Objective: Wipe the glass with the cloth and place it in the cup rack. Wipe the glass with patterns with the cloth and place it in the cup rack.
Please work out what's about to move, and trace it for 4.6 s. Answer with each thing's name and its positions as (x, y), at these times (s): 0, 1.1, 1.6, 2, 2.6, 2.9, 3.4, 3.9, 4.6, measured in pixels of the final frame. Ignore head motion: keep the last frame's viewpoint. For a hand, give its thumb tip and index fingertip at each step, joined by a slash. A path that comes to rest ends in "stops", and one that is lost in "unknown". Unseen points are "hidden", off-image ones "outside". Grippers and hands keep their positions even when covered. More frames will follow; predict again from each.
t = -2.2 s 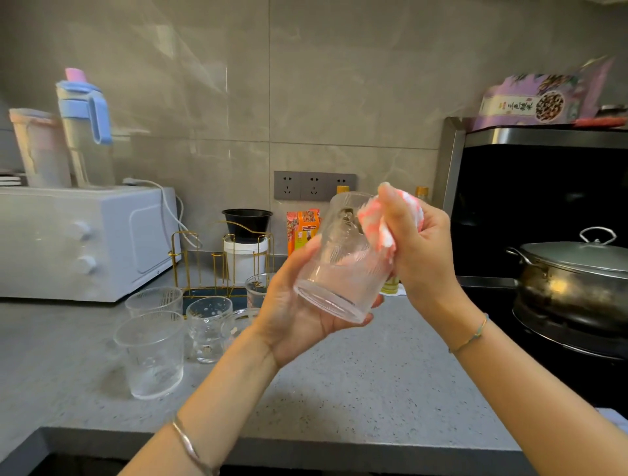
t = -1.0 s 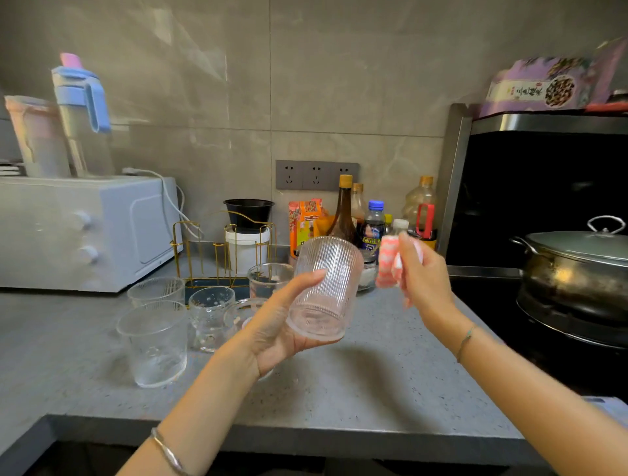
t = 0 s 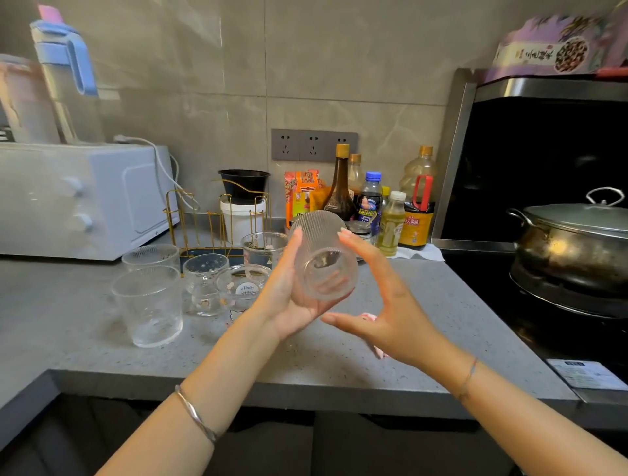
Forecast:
ribbed clear glass: (323, 255) (273, 139) (262, 173) (258, 204) (258, 212) stops
left hand: (304, 230)/(335, 249) (232, 170)/(236, 165) (239, 178)/(236, 171) (237, 179)/(237, 169) (239, 181)/(237, 169) (238, 181)/(237, 170) (244, 181)/(236, 171) (260, 193)/(255, 183) (272, 305)/(226, 247)
right hand: (320, 313)/(338, 232) (268, 130)/(287, 111) (257, 158)/(271, 148) (255, 189)/(261, 185) (255, 201)/(253, 196) (257, 196)/(254, 192) (265, 183)/(264, 182) (290, 184)/(284, 184) (280, 264)/(270, 262)

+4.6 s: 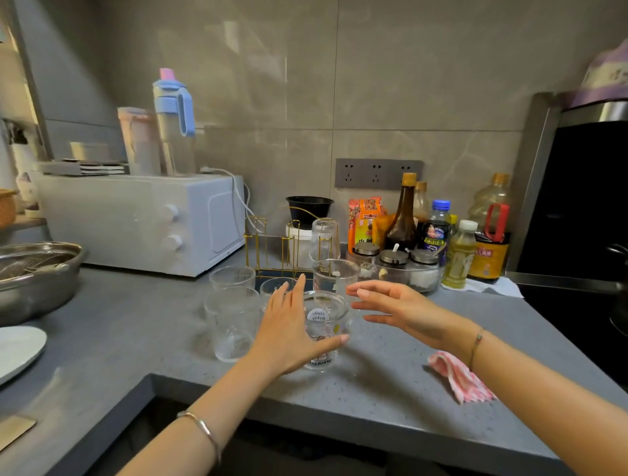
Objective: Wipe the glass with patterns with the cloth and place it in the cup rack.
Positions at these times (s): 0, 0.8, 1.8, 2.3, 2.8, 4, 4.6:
pink and white striped cloth: (460, 378) (460, 378) (454, 255) (394, 268) (389, 267) (397, 259) (401, 261)
Hello Kitty patterned glass: (321, 329) (335, 314) (377, 277) (377, 260) (378, 258) (390, 252) (382, 244)
left hand: (348, 335)/(302, 273) (359, 332)/(310, 269) (369, 250)/(398, 257) (362, 233)/(419, 246) (362, 223)/(410, 240) (376, 228)/(416, 234) (370, 217)/(408, 228)
right hand: (356, 294)/(344, 290) (410, 324)/(400, 322) (475, 248)/(458, 250) (396, 293)/(382, 256) (390, 292)/(379, 254) (390, 277)/(392, 233) (401, 275)/(403, 232)

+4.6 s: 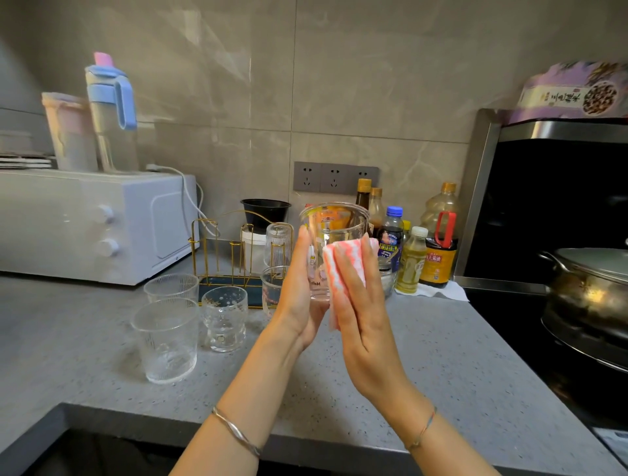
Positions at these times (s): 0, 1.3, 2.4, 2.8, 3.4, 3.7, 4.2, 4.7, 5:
pink and white striped cloth: (348, 270) (355, 263) (345, 256) (349, 266) (337, 275) (349, 242) (330, 282) (341, 256) (346, 260)
Hello Kitty patterned glass: (334, 251) (351, 253) (333, 247) (343, 250) (331, 243) (334, 253) (323, 252) (332, 253) (337, 260)
left hand: (311, 225)/(353, 236) (340, 239)/(341, 237) (311, 239)/(352, 237) (315, 238)/(361, 247) (315, 222)/(343, 233) (327, 240)/(358, 244) (314, 236)/(354, 251) (321, 233)/(355, 242) (321, 243)/(357, 251)
right hand: (340, 287)/(343, 242) (340, 279)/(360, 234) (346, 262)/(349, 222) (341, 277)/(345, 233) (333, 284)/(337, 238) (349, 243)/(348, 205) (329, 286)/(329, 244) (339, 258)/(339, 217) (347, 262)/(343, 222)

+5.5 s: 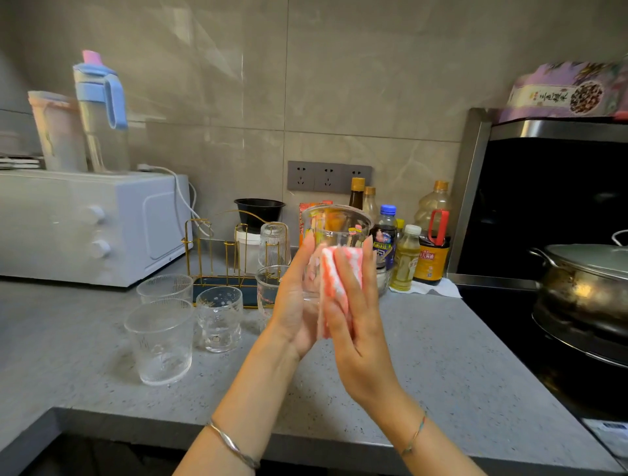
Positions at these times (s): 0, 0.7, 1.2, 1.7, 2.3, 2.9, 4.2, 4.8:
pink and white striped cloth: (339, 282) (343, 271) (351, 253) (343, 271) (360, 226) (361, 285) (357, 283) (366, 271)
Hello Kitty patterned glass: (335, 252) (334, 264) (338, 261) (333, 264) (340, 275) (348, 290) (352, 278) (360, 268)
left hand: (320, 238)/(360, 250) (321, 246)/(361, 255) (318, 243)/(358, 253) (323, 244)/(364, 257) (321, 255)/(346, 256) (344, 258)/(368, 278) (314, 239)/(333, 256) (324, 230)/(342, 243)
right hand: (332, 291)/(342, 244) (338, 273)/(340, 229) (347, 249)/(344, 214) (339, 270)/(340, 227) (349, 202)/(326, 211) (350, 305)/(339, 291) (333, 311)/(324, 268) (346, 286)/(341, 258)

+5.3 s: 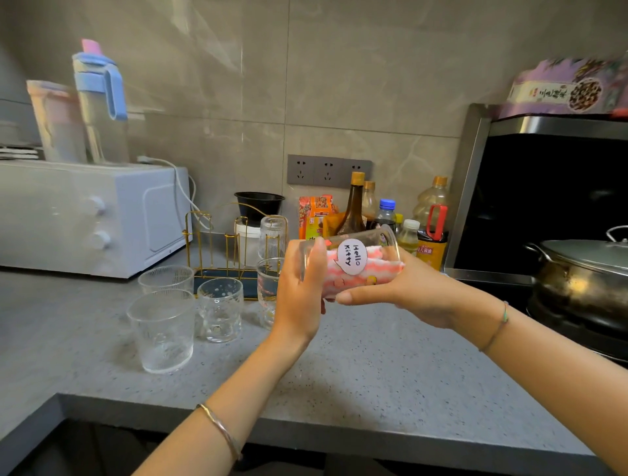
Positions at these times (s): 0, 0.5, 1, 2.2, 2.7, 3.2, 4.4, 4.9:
pink and white striped cloth: (361, 271) (364, 265) (357, 269) (352, 258) (352, 271) (350, 265) (385, 209) (370, 214)
Hello Kitty patterned glass: (350, 264) (359, 259) (353, 265) (346, 255) (348, 268) (348, 259) (336, 256) (336, 246)
left hand: (326, 230)/(329, 242) (326, 225)/(329, 230) (338, 253)/(326, 234) (309, 214)/(341, 251) (339, 268)/(328, 237) (310, 225)/(325, 249) (327, 230)/(349, 253) (338, 212)/(336, 227)
right hand: (337, 297)/(327, 259) (347, 271)/(341, 249) (355, 248)/(335, 256) (337, 255)/(325, 255) (348, 254)/(326, 252) (332, 273)/(321, 258) (372, 202)/(359, 184) (356, 208)/(355, 197)

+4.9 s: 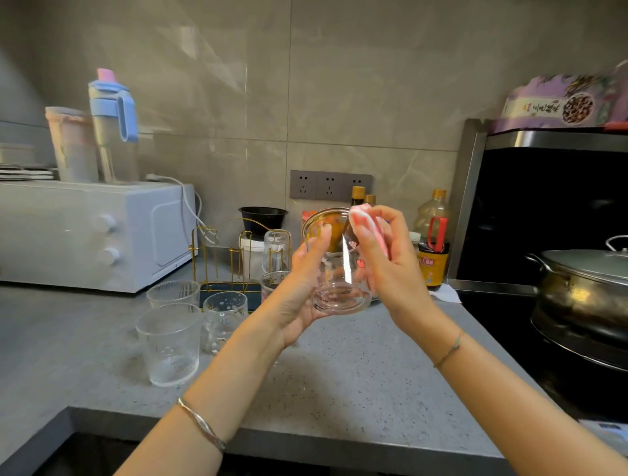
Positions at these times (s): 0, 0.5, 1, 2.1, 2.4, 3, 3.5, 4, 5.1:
pink and white striped cloth: (368, 230) (342, 257) (345, 238) (383, 227) (383, 213) (377, 238) (377, 237) (385, 233) (373, 235)
Hello Kitty patterned glass: (337, 260) (315, 247) (319, 241) (335, 260) (340, 268) (346, 274) (347, 263) (353, 257) (341, 264)
left hand: (337, 228)/(337, 241) (305, 213)/(351, 236) (310, 208)/(357, 227) (324, 231)/(366, 249) (340, 248)/(362, 256) (341, 245)/(372, 261) (363, 301)/(359, 264) (373, 280)/(355, 232) (365, 274)/(357, 257)
right hand: (354, 224)/(353, 213) (327, 269)/(337, 219) (338, 252)/(334, 207) (394, 198)/(368, 185) (381, 187)/(362, 199) (362, 209)/(367, 250) (361, 209)/(365, 244) (372, 203)/(379, 241) (359, 204)/(367, 247)

